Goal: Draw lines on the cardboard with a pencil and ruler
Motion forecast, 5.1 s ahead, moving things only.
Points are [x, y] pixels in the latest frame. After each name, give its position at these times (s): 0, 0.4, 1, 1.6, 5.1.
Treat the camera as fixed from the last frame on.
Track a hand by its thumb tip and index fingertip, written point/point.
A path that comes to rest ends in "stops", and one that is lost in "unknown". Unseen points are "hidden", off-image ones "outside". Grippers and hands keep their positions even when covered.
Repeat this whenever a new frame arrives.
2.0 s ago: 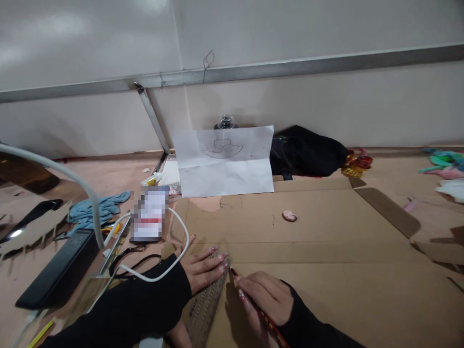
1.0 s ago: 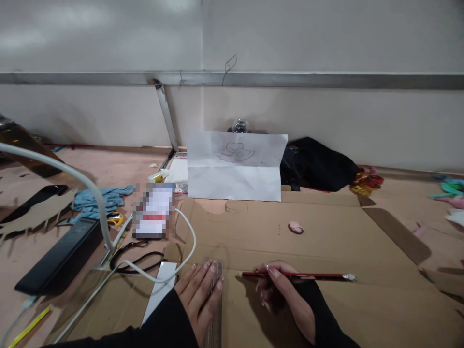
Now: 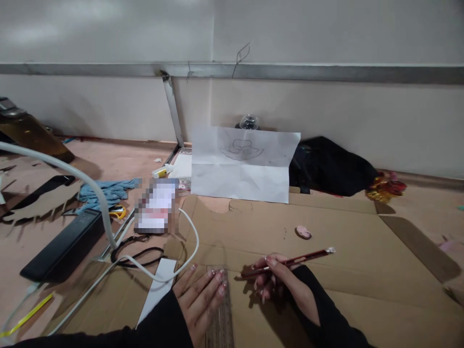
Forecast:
red pencil: [286, 263] [293, 276] [290, 279] [288, 282] hidden
clear plastic ruler: [220, 317] [232, 322] [237, 320] [238, 321] [235, 329]
left hand: [213, 313]/[226, 289] [215, 319]/[228, 293] [219, 318]/[233, 292] [224, 313]/[231, 291] [228, 321]/[236, 293]
right hand: [264, 255]/[255, 272] [258, 265]/[252, 275] [258, 265]/[248, 272] [255, 268]/[245, 274] unknown

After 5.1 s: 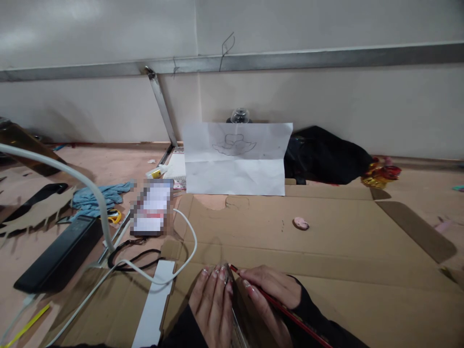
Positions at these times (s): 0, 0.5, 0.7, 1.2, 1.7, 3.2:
red pencil: hidden [283, 310] [281, 311] [309, 295] [315, 283] [327, 214]
left hand: [227, 316]/[235, 288] [224, 317]/[235, 287] [221, 316]/[233, 286] [223, 313]/[233, 285] [215, 334]/[229, 316] [255, 334]/[261, 341]

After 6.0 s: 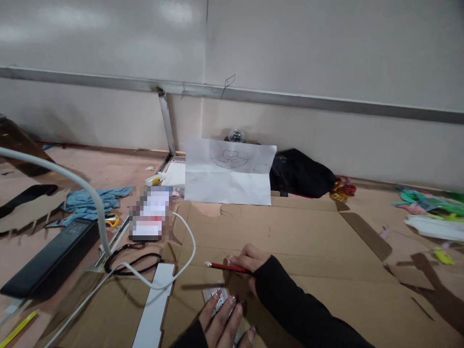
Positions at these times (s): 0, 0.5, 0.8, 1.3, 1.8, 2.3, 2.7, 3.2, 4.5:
red pencil: [231, 269] [327, 264] [303, 272] [296, 272] [293, 270] [293, 266] [282, 268] [280, 266] [274, 276]
clear plastic ruler: [227, 317] [214, 309] [216, 307] [216, 292] [218, 289] [220, 286] stops
left hand: [255, 330]/[252, 325] [236, 315]/[239, 311] [226, 309]/[223, 291] [206, 275]/[226, 270] unknown
right hand: [231, 256]/[246, 268] [289, 248]/[277, 250] [270, 253]/[251, 273] [264, 254]/[250, 270] [263, 252]/[250, 267] [259, 247]/[248, 250] [251, 254]/[244, 252] [254, 251]/[245, 249] [250, 261]/[239, 252]

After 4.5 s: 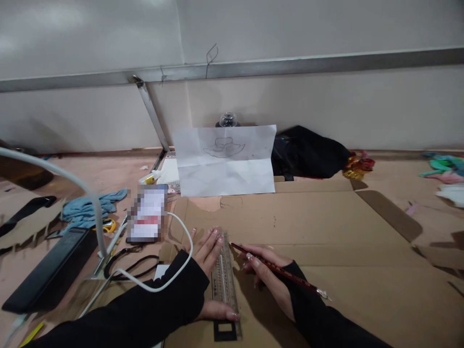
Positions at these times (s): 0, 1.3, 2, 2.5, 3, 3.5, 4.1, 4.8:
red pencil: [279, 272] [299, 292] [292, 291] [291, 294] [296, 272] [274, 247] [243, 244] [294, 293]
clear plastic ruler: [224, 285] [209, 315] [218, 330] [219, 327] [219, 325] [229, 322] [227, 317] [224, 326]
pink eraser: [268, 255] [268, 255] [268, 255] [268, 255] [268, 255] [270, 254] [245, 258] [315, 329]
left hand: [233, 323]/[224, 238] [200, 288]/[208, 266] [219, 315]/[229, 291] [221, 315]/[229, 291] [222, 322]/[230, 294] [240, 346]/[256, 336] outside/[257, 338] outside/[254, 343]
right hand: [251, 257]/[240, 248] [256, 271]/[248, 276] [248, 270]/[239, 268] [246, 275]/[237, 271] [260, 268]/[253, 286] [271, 258]/[276, 255] [245, 259]/[242, 253] [310, 306]/[312, 319]

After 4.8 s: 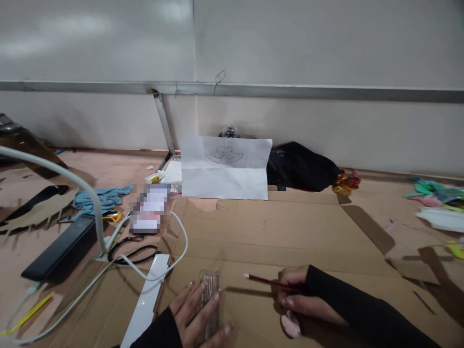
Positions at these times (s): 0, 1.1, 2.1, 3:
red pencil: [272, 283] [288, 249] [297, 238] [294, 244]
clear plastic ruler: [210, 311] [220, 307] [230, 285] [232, 280]
left hand: [220, 346]/[235, 325] [245, 347]/[265, 329] [232, 288]/[241, 273] [239, 299]/[245, 283]
right hand: [282, 292]/[285, 307] [282, 256]/[275, 263] [280, 232]/[271, 253] [261, 228]/[249, 233]

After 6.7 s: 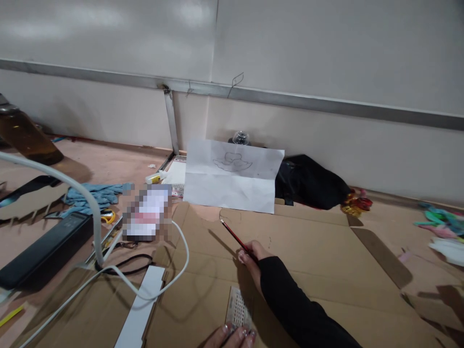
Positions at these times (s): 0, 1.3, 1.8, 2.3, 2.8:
red pencil: hidden [309, 239] [298, 255] [301, 268] [294, 271]

